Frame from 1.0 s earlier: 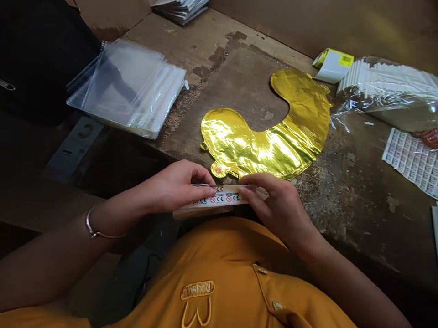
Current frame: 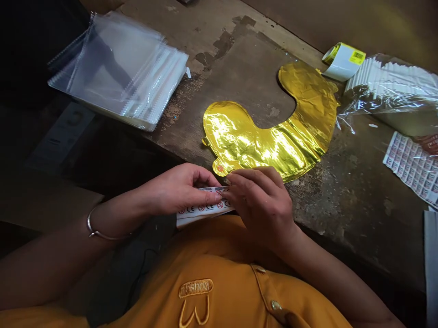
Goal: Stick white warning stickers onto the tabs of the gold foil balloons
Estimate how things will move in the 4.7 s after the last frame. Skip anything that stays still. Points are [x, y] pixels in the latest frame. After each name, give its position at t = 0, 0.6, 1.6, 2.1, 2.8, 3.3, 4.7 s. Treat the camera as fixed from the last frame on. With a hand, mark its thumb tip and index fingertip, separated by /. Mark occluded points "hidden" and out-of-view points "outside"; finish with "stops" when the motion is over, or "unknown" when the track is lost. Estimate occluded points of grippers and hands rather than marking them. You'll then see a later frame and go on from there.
warning sticker sheet: [205, 206] [203, 207] [223, 188] [224, 188] [224, 187] [223, 191] [231, 192]
gold foil balloon: [270, 148] [270, 148] [270, 148] [270, 148] [270, 148] [270, 148] [272, 114]
left hand: [226, 199]/[223, 198] [227, 201]/[224, 196] [211, 185]/[214, 188] [214, 184]/[214, 187] [215, 183]/[216, 187] [208, 184]/[209, 189] [221, 181]/[219, 186]
right hand: [229, 193]/[226, 184] [229, 196]/[223, 193] [235, 154]/[234, 158] [233, 156]/[231, 161] [227, 157]/[238, 155] [233, 176]/[225, 166] [296, 119]/[292, 121]

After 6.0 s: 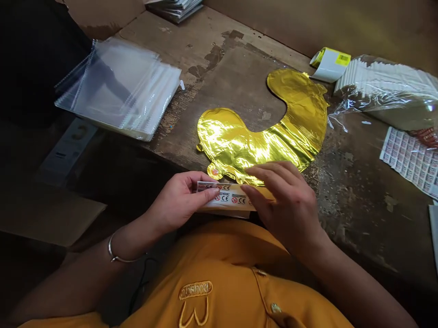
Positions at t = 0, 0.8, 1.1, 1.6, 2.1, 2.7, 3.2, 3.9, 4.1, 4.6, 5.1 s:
warning sticker sheet: [224, 197] [216, 198] [216, 198] [216, 196] [214, 196] [218, 199] [217, 198] [218, 198] [218, 199] [220, 200] [225, 194]
gold foil balloon: [260, 149] [260, 149] [260, 149] [260, 149] [260, 149] [260, 149] [260, 149] [260, 149] [260, 149] [260, 149] [253, 142]
left hand: [223, 191]/[219, 189] [220, 184]/[219, 194] [220, 183]/[220, 193] [217, 181]/[217, 192] [216, 180]/[218, 191] [208, 190]/[213, 191] [210, 188]/[216, 189] [210, 189]/[214, 189] [210, 189]/[214, 189] [211, 189]/[213, 190] [212, 181]/[211, 181]
right hand: [246, 187]/[245, 180] [232, 196]/[227, 193] [230, 191]/[229, 181] [228, 189]/[229, 178] [232, 192]/[226, 192] [229, 161]/[229, 164] [227, 161]/[228, 164] [227, 162]/[226, 166] [224, 162]/[227, 165] [230, 173]/[223, 166] [228, 153]/[240, 167]

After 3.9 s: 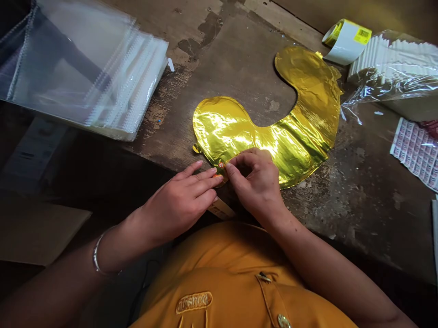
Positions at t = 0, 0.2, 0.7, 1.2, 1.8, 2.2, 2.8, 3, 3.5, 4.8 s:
warning sticker sheet: [221, 209] [222, 209] [224, 211] [231, 207] [231, 211] [235, 210] [235, 212] [255, 210] [234, 213] [221, 216]
gold foil balloon: [270, 139] [270, 139] [270, 139] [261, 139] [254, 144] [271, 104] [316, 87] [316, 91] stops
left hand: [211, 199]/[215, 197] [211, 198]/[215, 197] [213, 199]/[215, 199] [214, 191]/[213, 190] [231, 193]/[224, 195] [228, 192]/[225, 195] [232, 190]/[228, 194] [239, 193]/[238, 195] [231, 206]/[224, 205] [231, 204]/[225, 205]
right hand: [230, 164]/[229, 169] [227, 164]/[231, 168] [235, 179]/[226, 169] [233, 154]/[247, 170] [242, 173]/[240, 150] [308, 104]/[301, 102] [313, 118]/[315, 116] [288, 170]/[282, 154] [248, 201]/[245, 192] [236, 206]/[231, 206]

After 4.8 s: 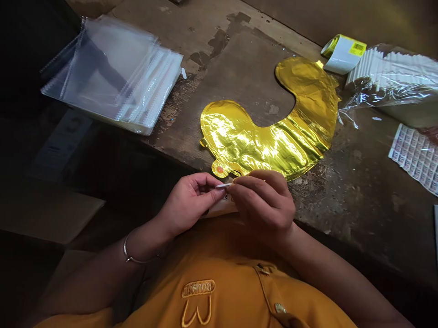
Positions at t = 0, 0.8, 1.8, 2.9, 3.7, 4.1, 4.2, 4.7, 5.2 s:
warning sticker sheet: [222, 199] [220, 196] [226, 198] [223, 197] [223, 197] [228, 195] [228, 194] [231, 197] [232, 197]
gold foil balloon: [267, 146] [267, 146] [267, 146] [267, 146] [267, 146] [265, 136] [266, 135] [260, 131] [261, 126]
left hand: [230, 189]/[225, 191] [230, 190]/[226, 189] [214, 187]/[222, 186] [215, 187]/[223, 183] [206, 186]/[213, 186] [209, 180]/[215, 180] [210, 179]/[215, 180] [221, 176]/[228, 171] [220, 176]/[221, 181]
right hand: [235, 191]/[230, 189] [233, 192]/[226, 191] [240, 153]/[242, 160] [230, 159]/[231, 164] [226, 173]/[222, 164] [235, 160]/[231, 159] [235, 154]/[233, 160] [234, 137]/[245, 153] [276, 139]/[271, 138]

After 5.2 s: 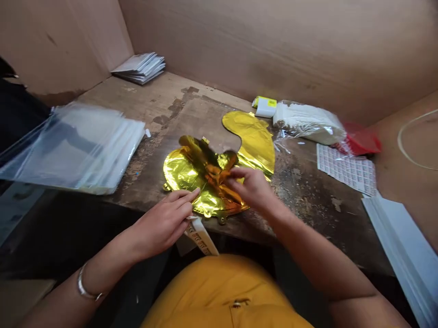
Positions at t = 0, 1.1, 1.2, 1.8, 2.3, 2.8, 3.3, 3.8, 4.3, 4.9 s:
warning sticker sheet: [201, 237] [204, 238] [208, 243] [239, 261] [236, 278] [237, 264] [232, 269] [234, 270] [233, 269] [241, 270]
gold foil balloon: [214, 169] [256, 139] stops
left hand: [188, 218]/[189, 222] [174, 224]/[169, 226] [176, 231]/[171, 229] [212, 270]/[214, 251] [215, 269]/[227, 258] [223, 278]/[227, 253] [241, 288]/[238, 265] [246, 290]/[241, 265] [239, 280]/[238, 265] [238, 272]/[241, 269]
right hand: [230, 175]/[227, 174] [286, 215]/[274, 216] [288, 225]/[272, 226] [265, 265]/[263, 267] [247, 275]/[243, 255] [253, 252]/[242, 254] [253, 257]/[240, 261] [250, 258]/[241, 264] stops

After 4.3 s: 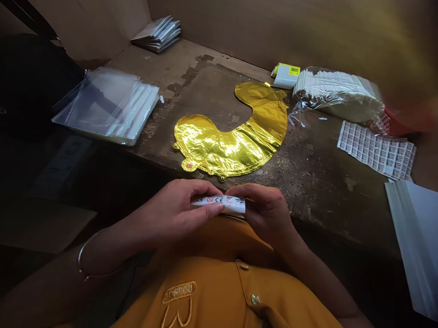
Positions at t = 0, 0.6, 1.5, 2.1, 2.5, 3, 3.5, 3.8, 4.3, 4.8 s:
warning sticker sheet: [220, 203] [227, 205] [211, 201] [201, 197] [200, 192] [210, 192] [211, 193] [208, 197] [203, 198] [201, 197]
left hand: [223, 207]/[226, 202] [222, 200]/[228, 206] [198, 198]/[196, 201] [184, 186]/[185, 192] [176, 181]/[176, 190] [200, 184]/[201, 183] [208, 187]/[208, 182] [211, 189]/[211, 193] [207, 189]/[210, 193] [207, 188]/[207, 195]
right hand: [237, 201]/[226, 201] [237, 203]/[227, 202] [235, 196]/[235, 201] [231, 189]/[231, 194] [232, 183]/[231, 186] [224, 185]/[221, 187] [221, 188]/[221, 191] [217, 190]/[217, 194] [216, 187]/[213, 185] [218, 191]/[211, 185]

